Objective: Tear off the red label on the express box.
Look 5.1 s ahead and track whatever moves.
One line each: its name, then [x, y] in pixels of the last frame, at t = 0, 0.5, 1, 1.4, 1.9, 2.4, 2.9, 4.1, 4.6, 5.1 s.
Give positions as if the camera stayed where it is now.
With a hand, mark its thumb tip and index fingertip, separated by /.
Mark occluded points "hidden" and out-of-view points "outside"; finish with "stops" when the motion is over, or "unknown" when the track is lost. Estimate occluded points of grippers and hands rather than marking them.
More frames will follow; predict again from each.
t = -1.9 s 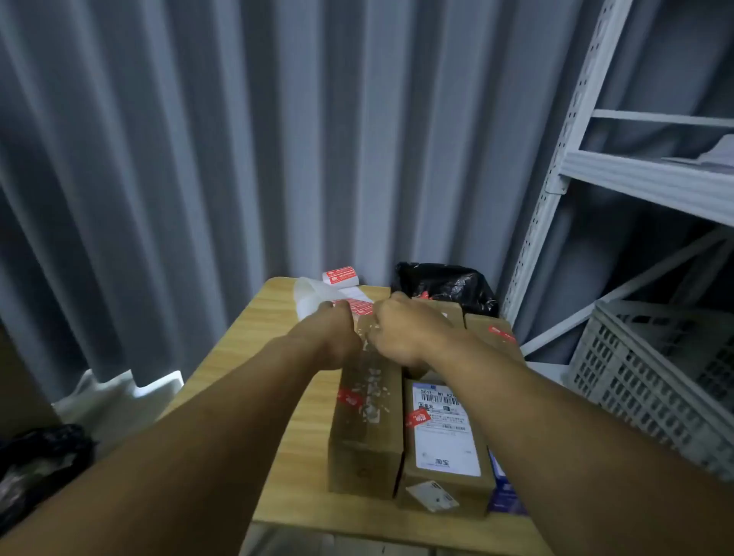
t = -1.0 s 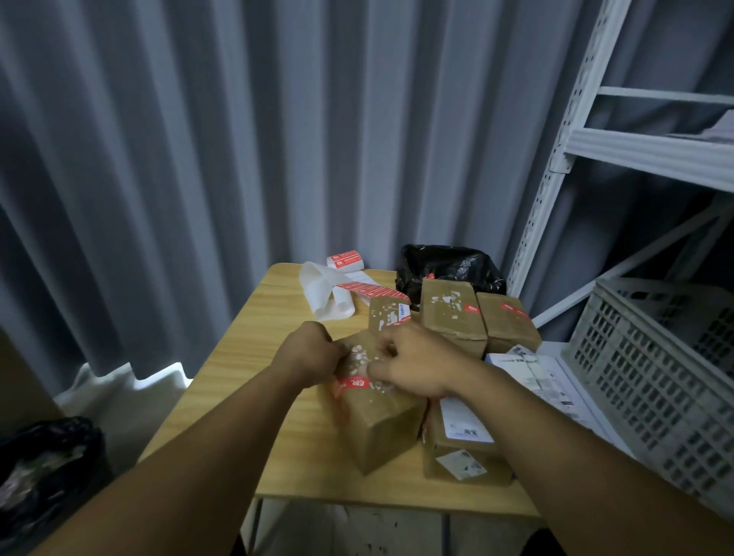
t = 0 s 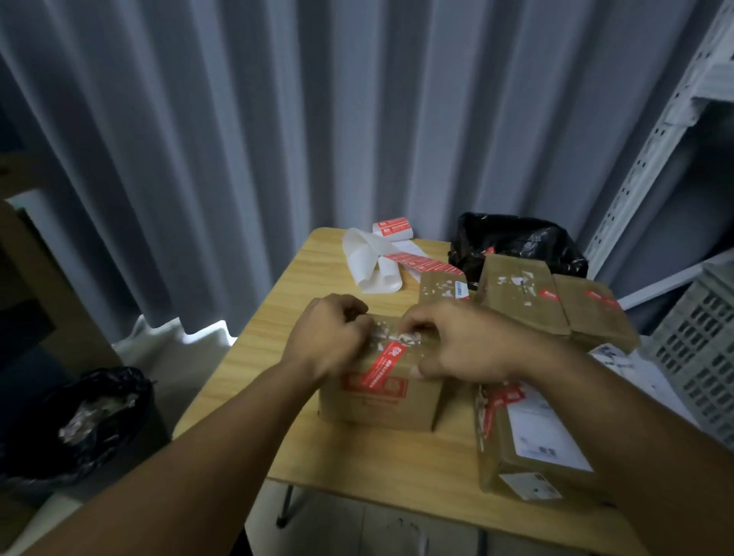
brown cardboard box with red printing and a shipping label: [383, 378] [382, 378] [375, 321] [374, 334] [382, 335] [379, 336] [366, 338] [356, 346] [354, 347] [351, 349]
red label sticker: [383, 365] [386, 353] [349, 309] [358, 343] [367, 343] [367, 345] [359, 352] [364, 366] stops
left hand: [364, 313]/[369, 310] [373, 354]/[352, 309] [348, 348]/[351, 339] [368, 392]/[362, 363] [387, 390]/[368, 351] [362, 318]/[369, 349] [340, 334]/[348, 335] [328, 360]/[338, 350] [330, 375]/[340, 354] [327, 378]/[338, 356]
right hand: [410, 370]/[395, 331] [409, 336]/[399, 316] [373, 327]/[376, 319] [375, 348]/[373, 338] [385, 351]/[385, 336] [381, 357]/[382, 357] [379, 351]/[383, 344] [377, 360]/[372, 362] stops

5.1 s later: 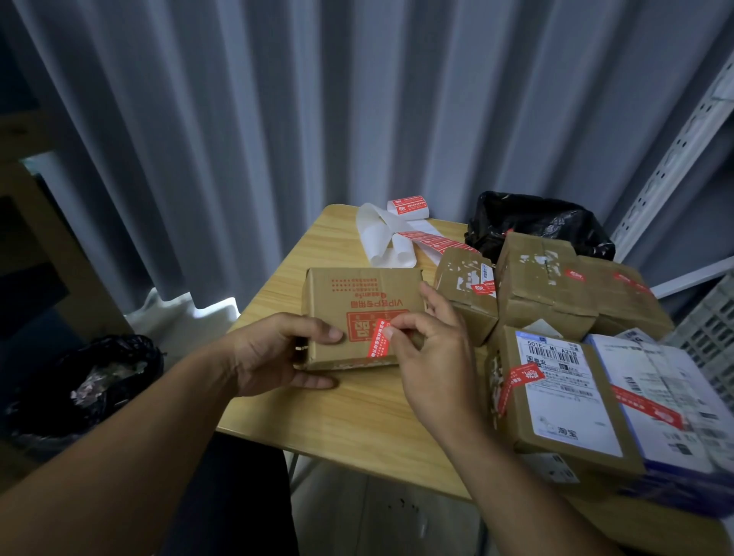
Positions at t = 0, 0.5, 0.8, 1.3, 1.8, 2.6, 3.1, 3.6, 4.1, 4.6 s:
brown cardboard box with red printing and a shipping label: [364, 318] [366, 316] [367, 315] [368, 323] [368, 324] [368, 325] [375, 325] [371, 323] [377, 323] [383, 329]
red label sticker: [380, 339] [383, 337] [384, 338] [384, 336] [382, 336] [384, 320] [379, 287] [374, 281] [378, 283] [385, 280]
left hand: [338, 345]/[349, 326] [341, 343]/[351, 325] [342, 341]/[350, 324] [345, 330]/[350, 329] [345, 327]/[348, 327] [345, 301]/[344, 330] [339, 272]/[336, 317] [345, 256]/[341, 281] [366, 331]/[354, 298] [373, 332]/[368, 311]
right hand: [390, 334]/[384, 332] [395, 320]/[396, 326] [397, 318]/[399, 327] [400, 317]/[405, 319] [391, 320]/[392, 325] [400, 291]/[408, 304] [396, 253]/[404, 267] [392, 248]/[395, 261] [395, 252]/[401, 264] [401, 248]/[403, 261]

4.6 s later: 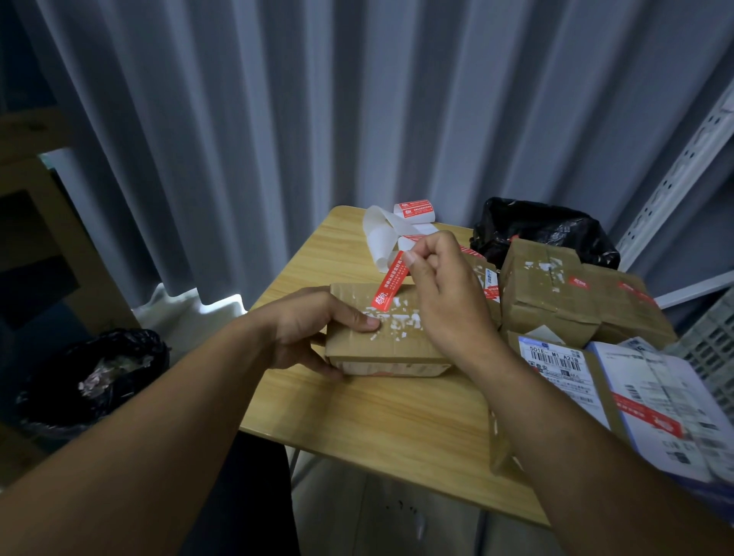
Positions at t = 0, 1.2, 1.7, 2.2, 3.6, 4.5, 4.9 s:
red label sticker: [391, 282] [407, 273] [396, 283] [399, 299] [400, 305] [378, 306] [385, 306]
left hand: [378, 332]/[374, 312] [396, 279]/[384, 284] [376, 278]/[372, 285] [380, 290]/[375, 293] [380, 292]/[377, 294] [350, 285]/[360, 285] [348, 279]/[354, 280]
right hand: [408, 252]/[410, 264] [426, 251]/[424, 263] [418, 267]/[433, 286] [420, 286]/[433, 305] [408, 289]/[430, 287] [376, 294]/[441, 263] [357, 291]/[429, 266]

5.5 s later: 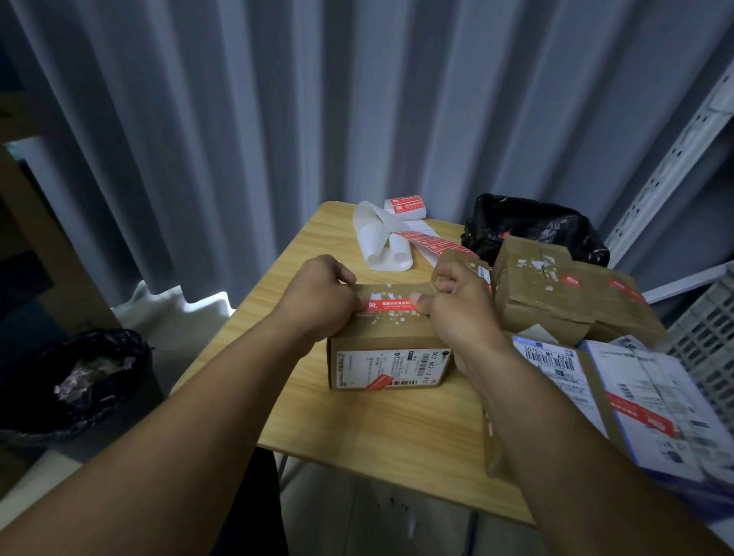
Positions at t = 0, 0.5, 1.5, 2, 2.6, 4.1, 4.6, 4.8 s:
red label sticker: [380, 382] [380, 382] [374, 384] [371, 366] [370, 352] stops
left hand: [364, 290]/[354, 278] [364, 299]/[354, 281] [361, 283]/[355, 297] [356, 295]/[342, 290] [358, 296]/[347, 306] stops
right hand: [412, 294]/[432, 267] [415, 290]/[422, 293] [438, 298]/[428, 301] [437, 266]/[426, 290] [419, 289]/[426, 295] [385, 336]/[383, 333] stops

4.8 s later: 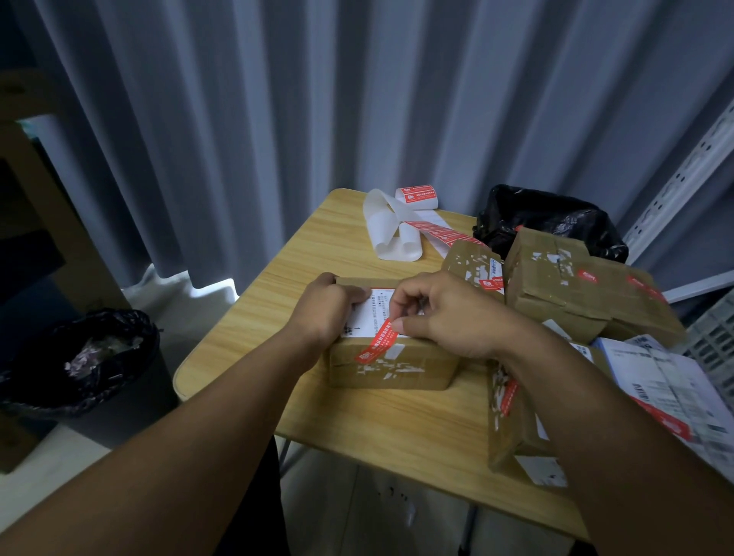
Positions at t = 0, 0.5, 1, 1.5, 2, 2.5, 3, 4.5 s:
brown cardboard box with red printing and a shipping label: [391, 340] [391, 340] [391, 341] [391, 342] [391, 342] [391, 342] [392, 341] [408, 347]
red label sticker: [377, 343] [379, 343] [378, 343] [378, 344] [378, 345] [380, 343] [381, 340] [390, 290]
left hand: [366, 288]/[356, 290] [367, 290]/[356, 292] [367, 288]/[355, 291] [366, 288]/[357, 292] [366, 287]/[355, 290] [367, 290]/[357, 294] [366, 286]/[354, 291] [375, 302]/[378, 314]
right hand: [395, 325]/[391, 321] [398, 326]/[391, 327] [393, 325]/[388, 322] [391, 323]/[388, 320] [392, 324]/[391, 325] [390, 317]/[393, 324] [388, 304]/[393, 315] [402, 252]/[405, 268]

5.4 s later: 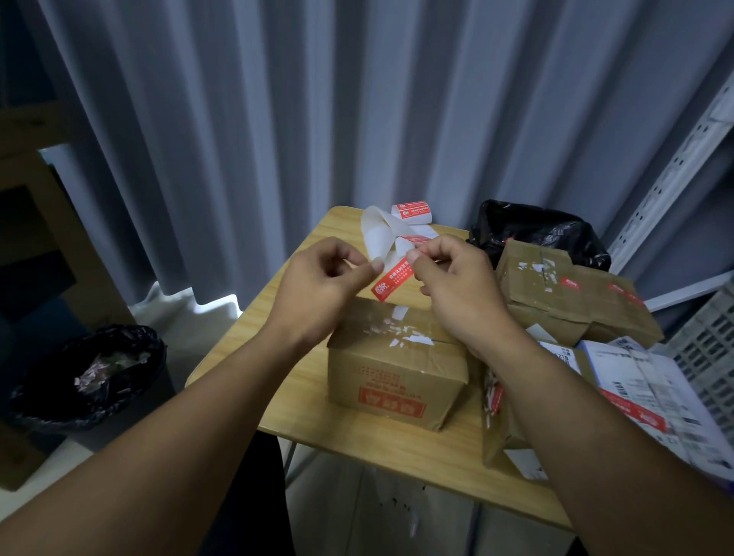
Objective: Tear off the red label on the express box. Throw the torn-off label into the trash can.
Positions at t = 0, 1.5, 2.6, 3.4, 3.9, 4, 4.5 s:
red label sticker: [393, 279] [521, 203] [540, 216] hidden hidden hidden hidden
roll of red labels with trailing white backing: [404, 229] [404, 229] [404, 229] [404, 229] [422, 235] [422, 236] [430, 231]
left hand: [378, 263]/[369, 270] [506, 206]/[514, 198] [487, 205]/[496, 207] [471, 206]/[471, 208] [446, 219]/[437, 223] [437, 225]/[432, 228] [434, 223]/[435, 215]
right hand: [409, 247]/[409, 263] [522, 202]/[525, 198] [544, 218]/[545, 215] [544, 225]/[547, 223] [520, 215]/[520, 220] [509, 210]/[510, 216] [479, 212]/[476, 209]

